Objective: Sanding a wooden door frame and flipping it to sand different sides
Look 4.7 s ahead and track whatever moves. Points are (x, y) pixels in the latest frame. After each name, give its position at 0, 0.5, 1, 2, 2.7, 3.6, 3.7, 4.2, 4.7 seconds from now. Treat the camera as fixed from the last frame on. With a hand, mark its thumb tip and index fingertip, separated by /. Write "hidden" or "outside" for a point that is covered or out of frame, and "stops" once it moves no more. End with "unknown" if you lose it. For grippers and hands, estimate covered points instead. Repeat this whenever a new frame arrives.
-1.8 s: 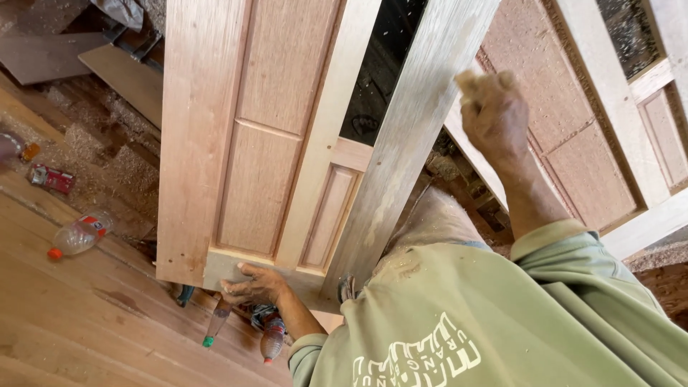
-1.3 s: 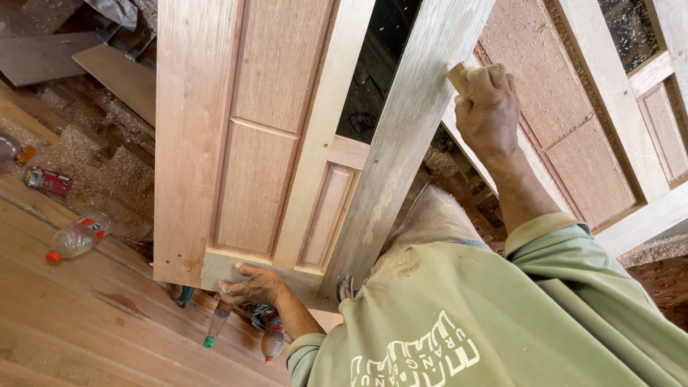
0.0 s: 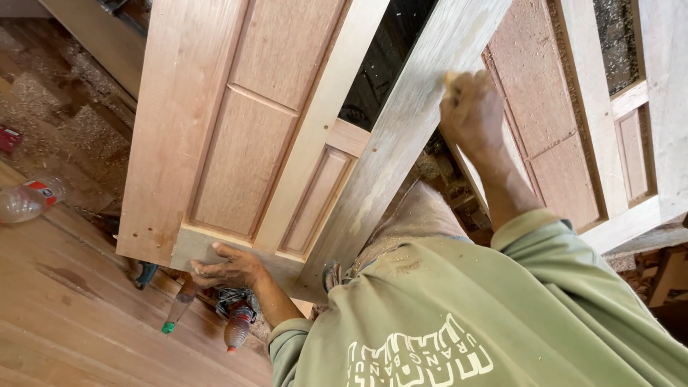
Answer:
wooden panel door with long slot: (301, 108) (287, 117) (290, 157) (289, 211) (310, 127) (429, 184) (432, 176) (456, 172) (541, 177)
folded piece of sandpaper: (450, 82) hidden hidden (369, 228) (392, 265) (459, 281) (452, 295) (458, 300) (496, 295)
left hand: (212, 247)/(192, 262) (216, 239)/(188, 266) (221, 246)/(203, 270) (213, 268)/(225, 244) (143, 192)/(123, 192) (325, 237)/(314, 219) (327, 202)/(315, 184) (339, 139)/(329, 136) (428, 225)/(413, 211)
right hand: (458, 83)/(455, 98) outside/(528, 4) (483, 36)/(477, 33) (360, 231)/(373, 228) (397, 273)/(394, 263) (449, 277)/(446, 287) (444, 286)/(437, 303) (461, 296)/(460, 301) (492, 288)/(482, 287)

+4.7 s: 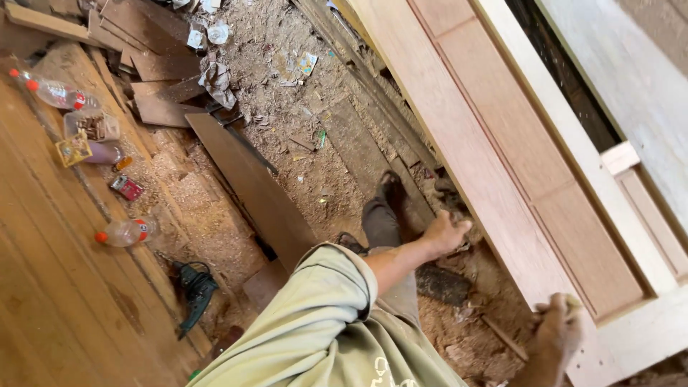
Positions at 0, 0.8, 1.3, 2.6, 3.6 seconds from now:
wooden panel door with long slot: (559, 151) (473, 21) (460, 13) stops
folded piece of sandpaper: (573, 305) outside outside outside outside
left hand: (469, 219)/(453, 218) outside outside outside outside
right hand: (564, 296)/(552, 299) (523, 3)/(521, 8) outside/(529, 2) outside outside

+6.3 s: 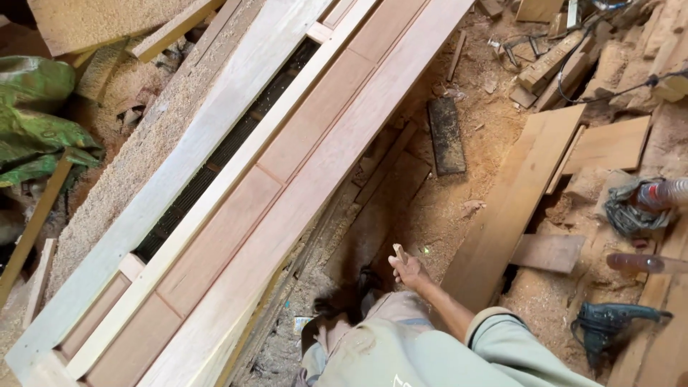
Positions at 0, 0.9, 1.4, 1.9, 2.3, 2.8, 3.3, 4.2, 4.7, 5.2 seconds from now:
wooden panel door with long slot: (245, 172) (245, 172) (263, 180) (251, 188) (255, 199) (300, 194) (302, 196) (296, 165) (293, 158) (267, 172)
folded piece of sandpaper: (399, 253) (319, 158) (216, 116) (212, 122) (208, 127) (219, 165) (221, 170) (200, 136) (201, 129) (202, 123)
left hand: (232, 351)/(205, 361) (262, 315)/(266, 319) (247, 297)/(268, 309) (252, 268)/(275, 283) (275, 283)/(279, 281) (302, 321)/(318, 317) (299, 329)/(311, 325) (232, 296)/(250, 302) (254, 285)/(265, 290) (258, 284)/(273, 286)
right hand: (385, 257)/(391, 264) (306, 165)/(309, 174) (213, 122)/(226, 118) (222, 119)/(213, 121) (208, 137)/(224, 129) (219, 174)/(233, 166) (220, 179)/(227, 171) (203, 140)/(207, 135) (204, 141)/(208, 142) (201, 132)/(209, 121)

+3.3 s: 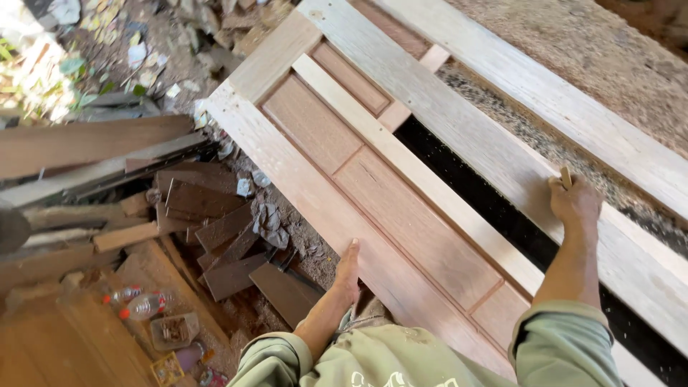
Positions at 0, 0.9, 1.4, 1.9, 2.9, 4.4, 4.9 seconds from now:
wooden panel door with long slot: (495, 247) (549, 244) (554, 235) (534, 199) (510, 177) stops
folded piece of sandpaper: (565, 177) (603, 148) (622, 145) (641, 142) (567, 220) (457, 256) (376, 166)
left hand: (356, 240)/(355, 241) (406, 181)/(392, 187) (409, 194)/(400, 199) (408, 197)/(401, 205) (381, 190)/(375, 193) (273, 56)/(262, 40) (303, 87)/(304, 62)
right hand: (554, 176)/(561, 181) (620, 152)/(624, 154) (613, 144)/(609, 148) (629, 141)/(643, 151) (554, 211)/(552, 216) (442, 229)/(447, 228) (357, 142)/(358, 143)

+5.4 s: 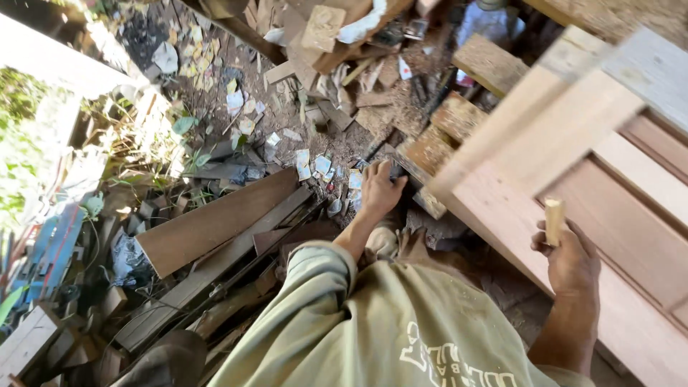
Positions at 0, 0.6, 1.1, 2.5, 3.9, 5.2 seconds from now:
wooden panel door with long slot: (613, 204) (613, 204) (613, 204) (686, 203) outside outside
folded piece of sandpaper: (554, 220) (432, 122) (360, 65) (360, 65) (360, 65) hidden
left hand: (404, 179)/(390, 162) (306, 208)/(302, 214) (326, 186)/(326, 181) (555, 92)/(570, 71) (532, 81)/(519, 67) unknown
right hand: (558, 225)/(548, 215) (324, 20)/(327, 21) (344, 75)/(347, 59) (582, 131)/(609, 130) (587, 142)/(601, 144) outside/(451, 386)

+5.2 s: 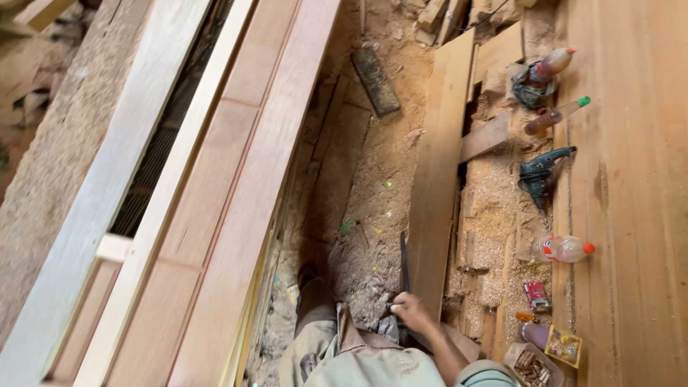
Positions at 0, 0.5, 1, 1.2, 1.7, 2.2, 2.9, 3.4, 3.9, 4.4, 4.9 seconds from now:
wooden panel door with long slot: (199, 151) (199, 151) (199, 151) (231, 130) (244, 139) (301, 163) (309, 158) (318, 168) (366, 195) (386, 202) (386, 182)
right hand: (391, 306)/(392, 302) (364, 186)/(363, 180) (286, 67)/(288, 69) (227, 48)/(228, 47) (161, 62)/(162, 46) (212, 93)/(222, 78) (217, 131)/(234, 109) (238, 130)/(248, 109) (275, 152)/(304, 142) (285, 169)/(305, 159) (290, 138)/(300, 138)

